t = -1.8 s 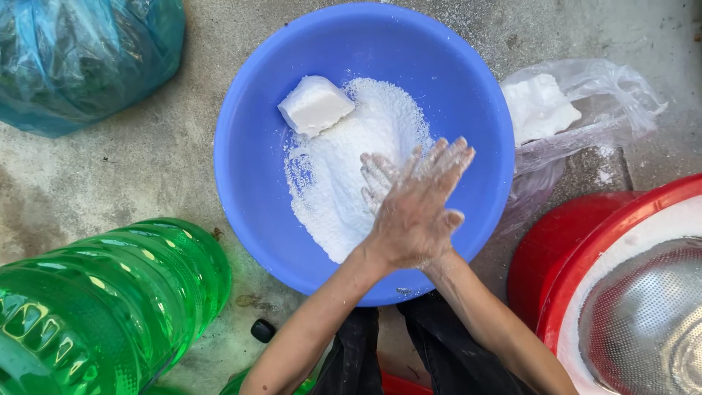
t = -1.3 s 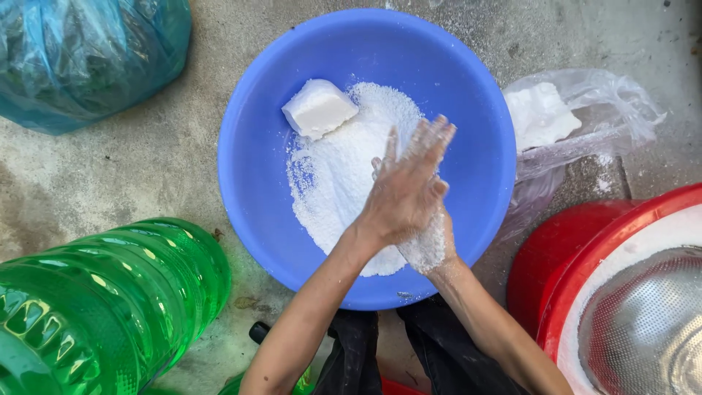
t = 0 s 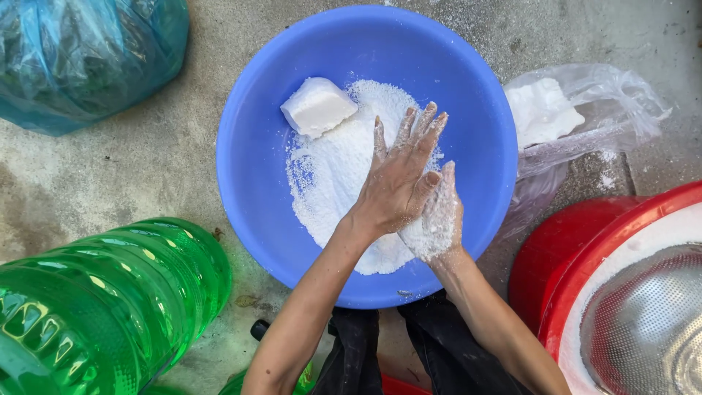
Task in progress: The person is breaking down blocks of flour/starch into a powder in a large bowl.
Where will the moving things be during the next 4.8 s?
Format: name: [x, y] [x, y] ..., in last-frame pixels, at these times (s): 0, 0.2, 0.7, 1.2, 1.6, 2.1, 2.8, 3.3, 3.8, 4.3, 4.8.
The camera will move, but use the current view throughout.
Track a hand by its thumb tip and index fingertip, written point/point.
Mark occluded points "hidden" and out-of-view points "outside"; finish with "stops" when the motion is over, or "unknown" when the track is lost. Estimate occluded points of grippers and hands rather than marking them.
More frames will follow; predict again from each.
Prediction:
left hand: [441, 176]/[442, 118] [466, 222]/[473, 155] [449, 190]/[453, 127] [414, 151]/[406, 103] [400, 155]/[388, 104] [302, 154]/[289, 134] [323, 174]/[331, 193] [370, 181]/[399, 165] [445, 213]/[445, 151] [452, 227]/[465, 159] [434, 206]/[434, 138]
right hand: [452, 168]/[409, 152] [446, 174]/[403, 144] [425, 192]/[393, 177] [433, 174]/[389, 159] [428, 180]/[384, 174] [409, 156]/[413, 132] [413, 183]/[426, 208] [415, 157]/[403, 125] [424, 181]/[406, 149] [404, 187]/[378, 169] [426, 188]/[390, 171]

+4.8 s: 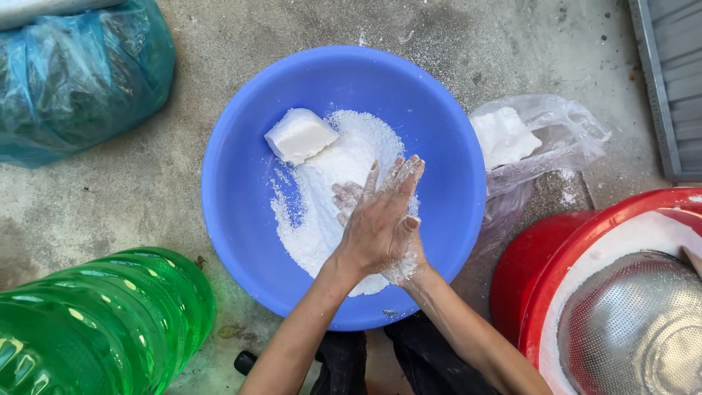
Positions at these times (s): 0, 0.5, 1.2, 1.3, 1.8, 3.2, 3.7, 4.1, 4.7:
left hand: [419, 224]/[416, 160] [440, 224]/[439, 167] [338, 183]/[373, 187] [338, 187]/[370, 183] [443, 258]/[454, 199] [426, 220]/[424, 158] [434, 245]/[440, 175] [414, 244]/[415, 181] [434, 226]/[441, 172]
right hand: [411, 207]/[376, 192] [432, 186]/[390, 169] [415, 183]/[374, 178] [413, 178]/[368, 168] [445, 245]/[434, 176] [432, 181]/[378, 168] [420, 190]/[387, 170] [411, 205]/[401, 178] [430, 188]/[395, 167]

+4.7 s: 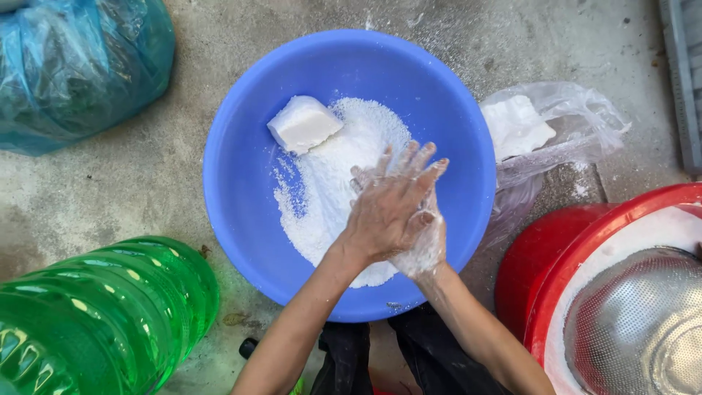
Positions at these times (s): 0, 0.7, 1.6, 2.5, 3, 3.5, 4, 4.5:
large white starch block: [304, 124] [304, 124] [304, 124] [305, 110] [302, 109] [302, 113] [312, 121] [312, 121]
small white starch chunk: hidden hidden hidden hidden hidden [282, 135] [355, 181] [380, 217]
left hand: [437, 222]/[444, 168] [370, 182]/[352, 126] [332, 149]/[315, 120] [319, 135]/[287, 116] [310, 132]/[285, 113] [303, 145]/[284, 125] [358, 169]/[364, 167] [391, 193]/[391, 225]
right hand: [433, 184]/[397, 162] [430, 207]/[395, 163] [382, 209]/[352, 172] [331, 148]/[317, 104] [330, 149]/[316, 97] [328, 147]/[315, 94] [377, 160]/[353, 167] [399, 205]/[385, 208]

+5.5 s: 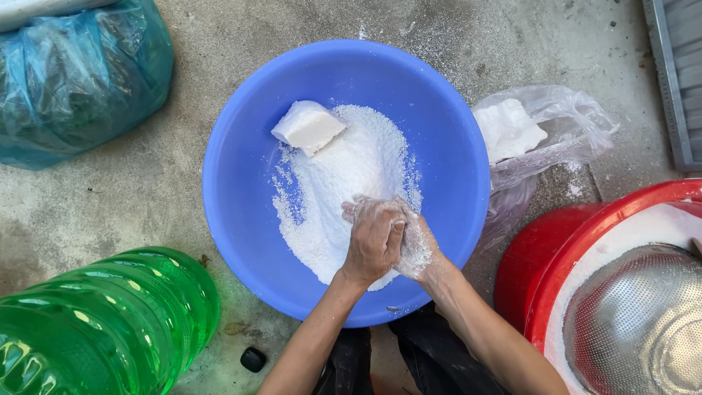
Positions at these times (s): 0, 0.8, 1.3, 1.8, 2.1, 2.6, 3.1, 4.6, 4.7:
small white starch chunk: hidden [394, 227] [386, 225] [386, 216] [364, 192] [372, 209] [383, 202] [355, 205] [365, 207]
left hand: [403, 220]/[400, 217] [382, 213]/[388, 212] [387, 202]/[387, 204] [390, 212]/[391, 199] [374, 175]/[377, 182] [382, 205]/[379, 193] [370, 201]/[373, 184] [320, 200]/[337, 188] [334, 203]/[352, 187]
right hand: [395, 197]/[357, 201] [402, 186]/[357, 190] [398, 203]/[374, 204] [405, 189]/[385, 193] [395, 194]/[380, 185] [384, 184]/[367, 183] [409, 184]/[389, 175] [367, 200]/[366, 190] [376, 183]/[368, 175]

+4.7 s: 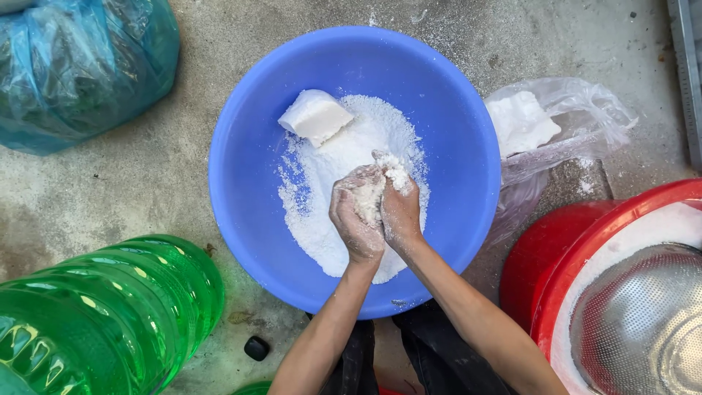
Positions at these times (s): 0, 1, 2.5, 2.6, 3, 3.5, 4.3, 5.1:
left hand: [340, 190]/[358, 173] [350, 179]/[372, 183] [427, 219]/[447, 179] [413, 203]/[424, 162] [423, 189]/[428, 143] [413, 208]/[427, 166] [413, 199]/[413, 144] [424, 220]/[431, 157]
right hand: [382, 170]/[374, 162] [396, 183]/[373, 167] [401, 199]/[380, 182] [402, 186]/[374, 176] [415, 181]/[383, 169] [410, 183]/[385, 169] [435, 160]/[392, 145] [430, 183]/[398, 155]

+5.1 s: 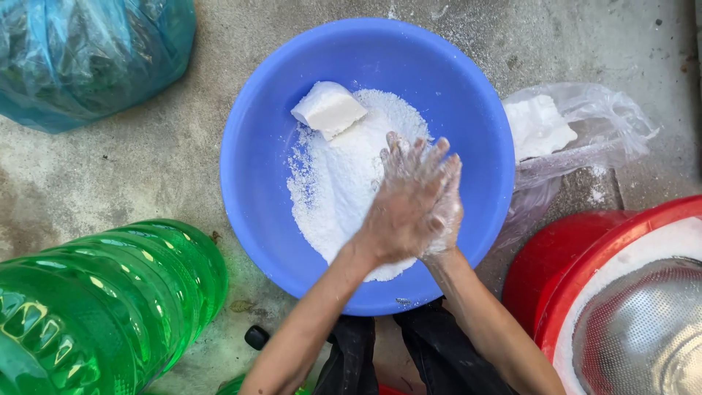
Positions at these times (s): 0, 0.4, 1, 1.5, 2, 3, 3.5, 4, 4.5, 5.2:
left hand: [443, 222]/[453, 160] [424, 213]/[427, 150] [418, 190]/[420, 136] [419, 181]/[417, 123] [304, 136]/[302, 127] [351, 170]/[372, 168] [401, 185]/[411, 162] [399, 185]/[406, 139] [418, 202]/[433, 151] [462, 223]/[472, 157]
right hand: [449, 185]/[417, 155] [443, 179]/[413, 156] [431, 182]/[391, 169] [432, 170]/[383, 167] [418, 146]/[416, 121] [429, 164]/[398, 179] [420, 173]/[401, 162] [435, 179]/[398, 158] [434, 181]/[400, 167] [439, 208]/[417, 179]

